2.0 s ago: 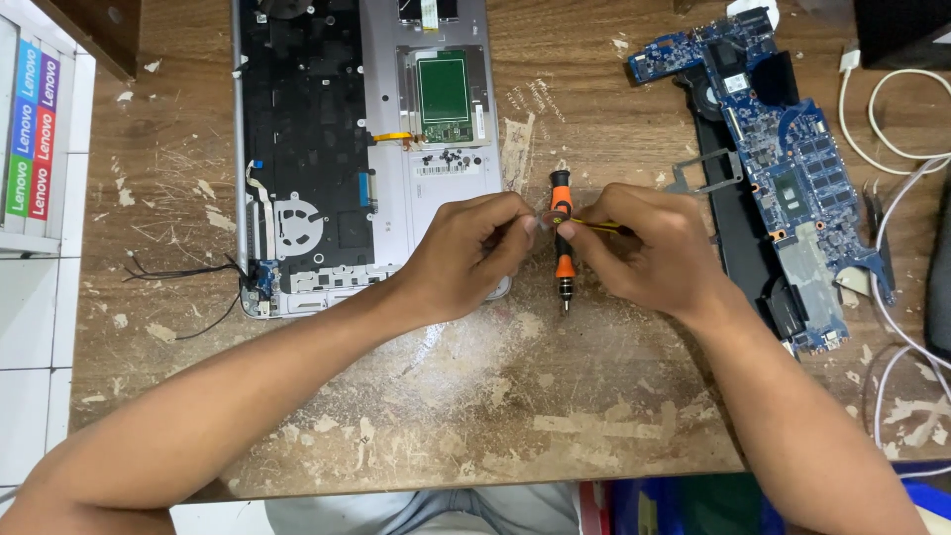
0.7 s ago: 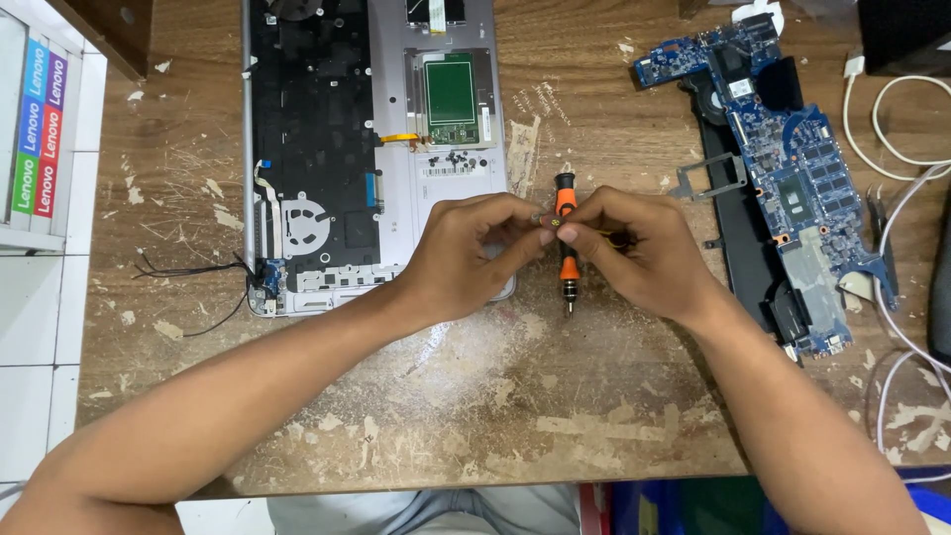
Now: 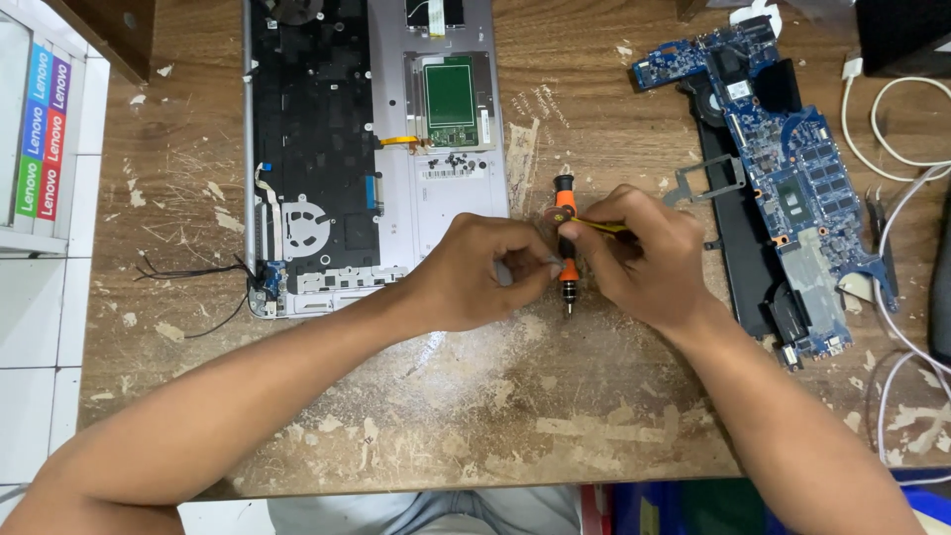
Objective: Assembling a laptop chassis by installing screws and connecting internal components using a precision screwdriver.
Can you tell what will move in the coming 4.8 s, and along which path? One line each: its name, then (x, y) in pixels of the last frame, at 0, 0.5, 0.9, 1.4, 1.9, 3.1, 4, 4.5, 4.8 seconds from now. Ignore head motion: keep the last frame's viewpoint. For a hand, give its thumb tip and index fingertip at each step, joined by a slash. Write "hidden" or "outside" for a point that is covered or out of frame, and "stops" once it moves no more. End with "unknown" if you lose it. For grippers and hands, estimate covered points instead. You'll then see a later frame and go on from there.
small translucent grey tape piece: (556, 265) (538, 225) (542, 226) (545, 218) (569, 258) (549, 226) (544, 220) (544, 221) (557, 236)
left hand: (551, 271)/(552, 273) (535, 241)/(545, 252) (531, 245)/(549, 257) (535, 228)/(560, 230) (550, 263)/(567, 265) (543, 237)/(557, 233) (538, 234)/(556, 230) (540, 234)/(556, 233) (540, 237)/(557, 238)
right hand: (567, 220)/(584, 220) (552, 228)/(561, 230) (551, 228)/(560, 228) (562, 218)/(571, 223) (566, 209)/(577, 216) (564, 228)/(581, 228) (558, 231)/(568, 233) (567, 225)/(583, 226) (578, 210)/(592, 214)

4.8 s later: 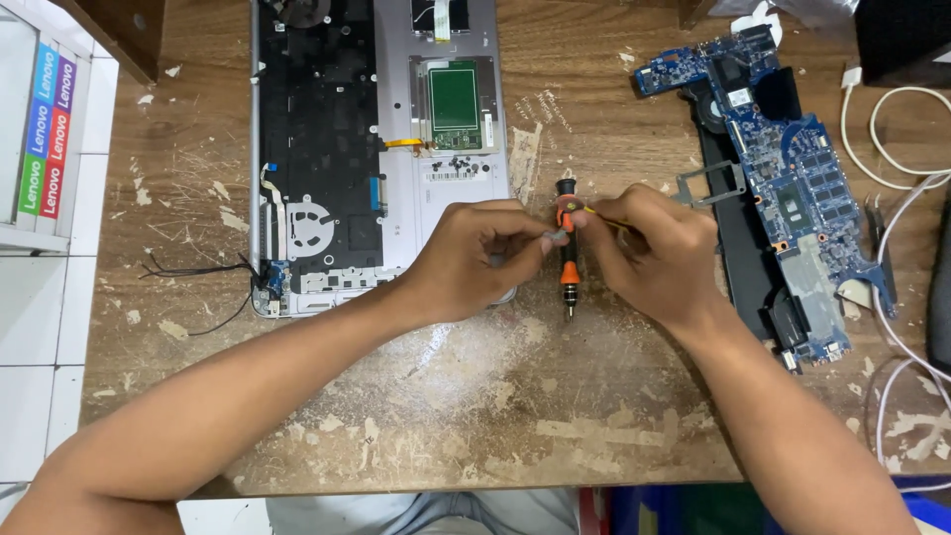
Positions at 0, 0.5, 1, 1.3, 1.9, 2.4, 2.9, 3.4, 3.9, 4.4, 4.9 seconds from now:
thin yellow flex cable: (606, 220) (605, 220) (585, 232) (603, 231) (587, 237) (598, 220) (610, 218) (601, 232) (601, 242) (597, 246) (588, 251)
left hand: (542, 239)/(559, 240) (545, 242)/(560, 241) (542, 243)/(562, 242) (541, 237)/(559, 234) (541, 242)/(560, 238) (537, 240)/(554, 237) (537, 248)/(552, 250) (542, 245)/(560, 241) (557, 265)/(561, 249) (547, 233)/(551, 246) (548, 231)/(550, 248)
right hand: (579, 213)/(594, 217) (580, 212)/(593, 218) (565, 228)/(579, 233) (576, 222)/(586, 227) (559, 231)/(569, 236) (571, 215)/(583, 221) (583, 213)/(594, 220) (573, 228)/(583, 239) (562, 239)/(581, 262) (556, 245)/(576, 266) (552, 249)/(571, 262)

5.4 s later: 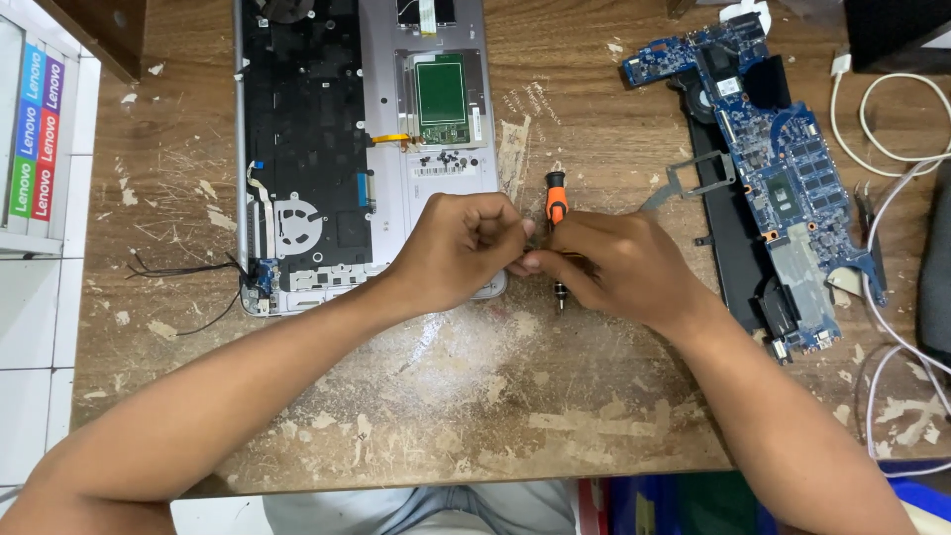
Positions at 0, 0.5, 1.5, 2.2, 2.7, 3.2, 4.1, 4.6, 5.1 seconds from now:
thin yellow flex cable: (575, 245) (575, 246) (569, 237) (570, 237) (582, 231) (573, 231) (562, 241) (570, 243) (592, 219)
left hand: (529, 232)/(530, 251) (517, 211)/(525, 228) (531, 259)/(537, 237) (529, 249)/(536, 228) (529, 234)/(536, 210) (519, 212)/(536, 218) (538, 262)/(540, 245) (527, 236)/(539, 249) (524, 231)/(529, 262)
right hand: (534, 255)/(551, 262) (541, 243)/(557, 252) (539, 232)/(559, 238) (541, 229)/(559, 243) (549, 229)/(565, 242) (547, 227)/(566, 245) (534, 233)/(557, 243) (538, 238)/(557, 240) (562, 212)/(582, 219)

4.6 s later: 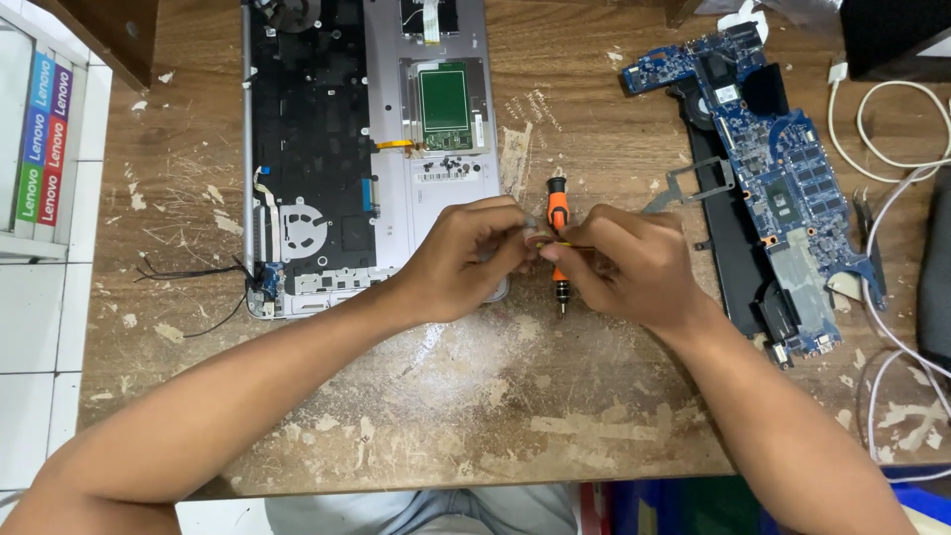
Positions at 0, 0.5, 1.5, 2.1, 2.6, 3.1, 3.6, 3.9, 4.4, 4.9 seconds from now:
thin yellow flex cable: (574, 247) (595, 223) (590, 233) (586, 235) (586, 247) (563, 249) (569, 251) (564, 245) (573, 239) (576, 244)
left hand: (531, 240)/(543, 252) (528, 235)/(533, 266) (512, 227)/(532, 254) (537, 240)/(544, 260) (553, 271)/(534, 271) (531, 230)/(528, 275) (537, 215)/(535, 275) (531, 214)/(538, 265) (547, 252)/(545, 270) (536, 250)/(541, 265)
right hand: (543, 242)/(561, 244) (566, 216)/(585, 224) (558, 225)/(573, 233) (552, 226)/(564, 239) (553, 245)/(563, 264) (548, 251)/(565, 266) (548, 249)/(576, 256) (542, 244)/(567, 250) stops

